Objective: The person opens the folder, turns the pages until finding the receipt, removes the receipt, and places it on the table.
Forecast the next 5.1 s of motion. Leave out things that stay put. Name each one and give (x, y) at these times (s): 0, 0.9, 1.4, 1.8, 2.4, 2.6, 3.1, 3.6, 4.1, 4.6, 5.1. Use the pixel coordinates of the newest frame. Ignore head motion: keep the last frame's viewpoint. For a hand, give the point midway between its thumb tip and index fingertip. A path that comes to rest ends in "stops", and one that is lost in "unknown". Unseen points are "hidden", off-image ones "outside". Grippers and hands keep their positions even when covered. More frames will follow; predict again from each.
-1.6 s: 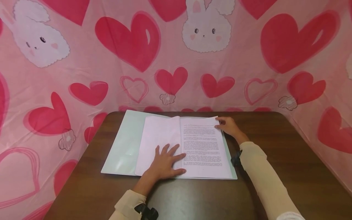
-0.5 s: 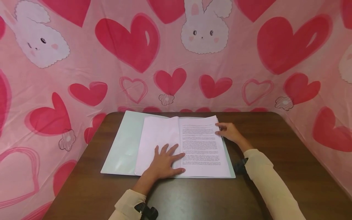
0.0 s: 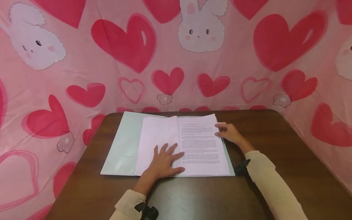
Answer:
white page with dense text: (201, 144) (201, 145) (201, 144) (201, 144) (201, 142) (200, 141) (199, 139) (197, 138) (195, 136) (191, 135) (191, 136)
right hand: (216, 130) (218, 134) (218, 135) (218, 134) (218, 130) (216, 127) (212, 123) (206, 120) (200, 118) (194, 118) (192, 115)

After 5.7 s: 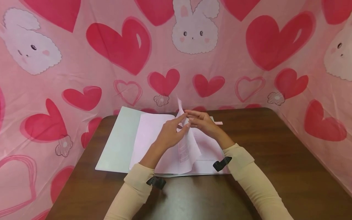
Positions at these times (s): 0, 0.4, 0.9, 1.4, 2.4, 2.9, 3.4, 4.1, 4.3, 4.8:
white page with dense text: (185, 137) (183, 136) (181, 136) (177, 136) (164, 139) (159, 140) (156, 143) stops
left hand: (188, 119) (189, 120) (184, 123) (178, 124) (156, 126) (147, 129) (143, 132) (142, 137) (142, 140) (143, 146)
right hand: (188, 116) (188, 116) (187, 116) (189, 117) (207, 136) (210, 144) (210, 147) unknown

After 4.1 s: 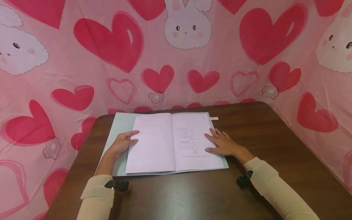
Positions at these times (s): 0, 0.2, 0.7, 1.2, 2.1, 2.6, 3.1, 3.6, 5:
left hand: (137, 136) (137, 139) (139, 145) (141, 146) (149, 151) (155, 151) (164, 152) (172, 153) (175, 161)

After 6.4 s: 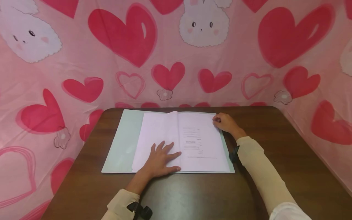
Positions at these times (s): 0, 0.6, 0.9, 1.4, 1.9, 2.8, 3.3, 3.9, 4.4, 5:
right hand: (214, 121) (213, 116) (213, 117) (212, 115) (214, 113) (215, 113) (215, 117) (216, 123) (218, 126) (219, 130)

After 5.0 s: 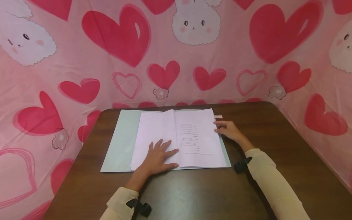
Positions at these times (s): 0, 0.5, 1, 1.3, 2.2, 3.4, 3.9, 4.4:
white page with sparse text: (197, 137) (197, 137) (197, 137) (197, 135) (196, 131) (192, 128) (190, 128) (189, 130)
right hand: (215, 126) (215, 130) (214, 130) (214, 126) (208, 116) (196, 112) (194, 109) (192, 111)

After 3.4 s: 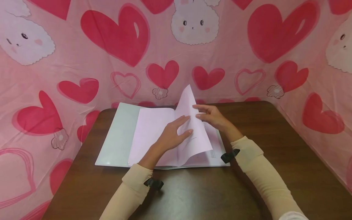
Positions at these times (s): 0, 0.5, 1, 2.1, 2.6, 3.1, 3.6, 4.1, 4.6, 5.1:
white page with sparse text: (191, 128) (189, 127) (188, 129) (181, 128) (170, 128) (158, 132) (155, 134) (155, 136) (155, 138) (156, 139)
left hand: (191, 124) (192, 117) (194, 115) (180, 113) (160, 116) (144, 122) (138, 129) (138, 134) (140, 139) (143, 143)
right hand: (195, 111) (193, 108) (191, 110) (190, 113) (202, 120) (209, 130) (210, 135) unknown

